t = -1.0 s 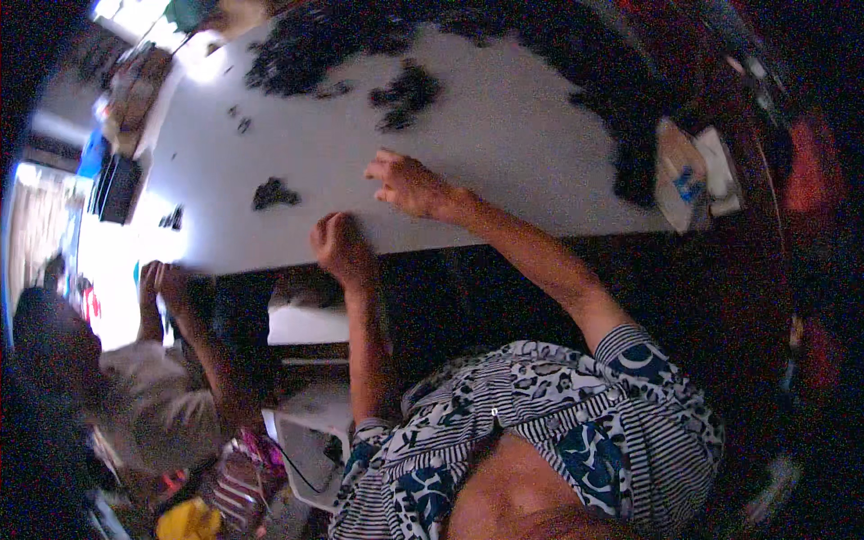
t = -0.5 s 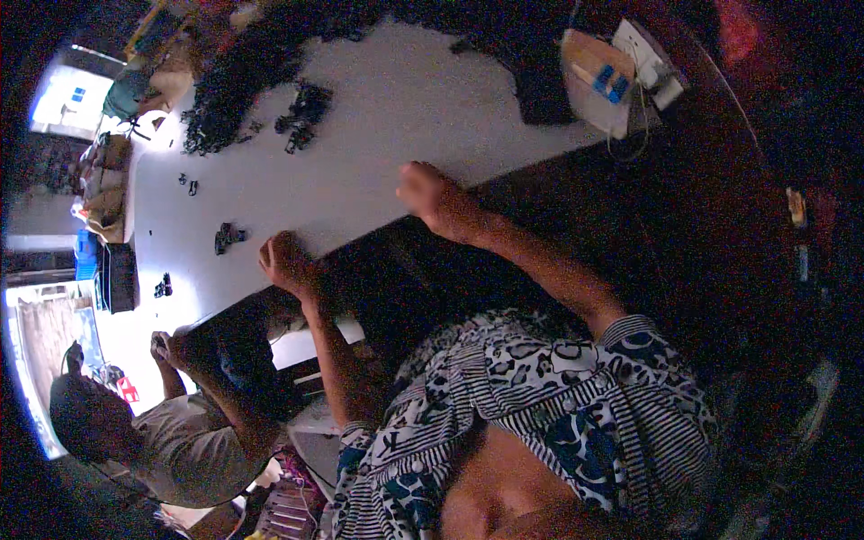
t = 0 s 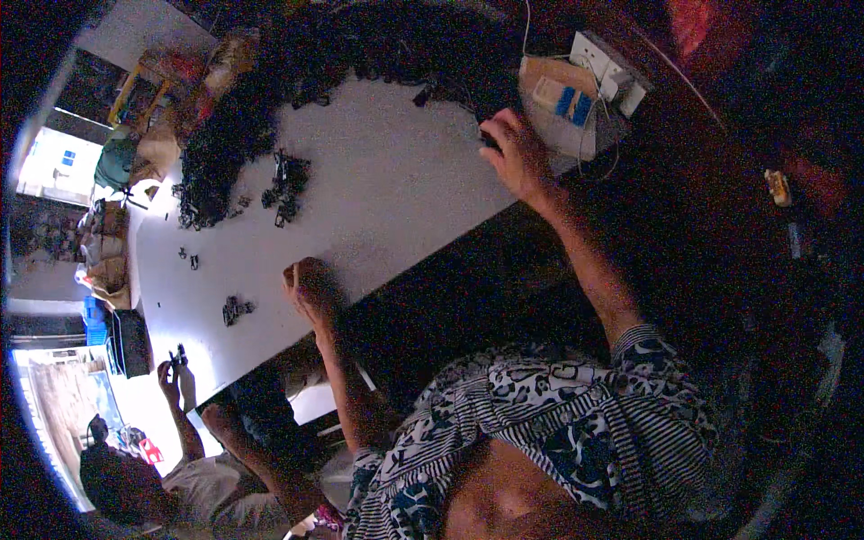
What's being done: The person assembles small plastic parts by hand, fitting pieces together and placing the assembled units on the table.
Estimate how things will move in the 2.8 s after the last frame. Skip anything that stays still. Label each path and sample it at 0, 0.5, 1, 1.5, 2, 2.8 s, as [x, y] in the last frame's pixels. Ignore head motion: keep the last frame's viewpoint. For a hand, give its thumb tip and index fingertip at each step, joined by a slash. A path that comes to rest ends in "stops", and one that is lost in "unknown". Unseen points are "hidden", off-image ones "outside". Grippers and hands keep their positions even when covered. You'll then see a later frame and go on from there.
pile of black plastic frames: [405, 47] [434, 47] [449, 54] [422, 77] [416, 82] [410, 88]
black smartphone: [497, 108] [497, 108] [497, 108] [497, 108] [497, 108] [525, 127]
left hand: [321, 272]/[317, 264] [338, 297]/[330, 283] [345, 294]/[337, 284] [342, 298]/[334, 285] [338, 298]/[328, 288] [418, 210]/[425, 192]
right hand: [482, 153]/[484, 130] [492, 23]/[510, 14] [478, 34]/[491, 30] [481, 31]/[489, 25] [446, 55]/[456, 39] [524, 164]/[551, 108]

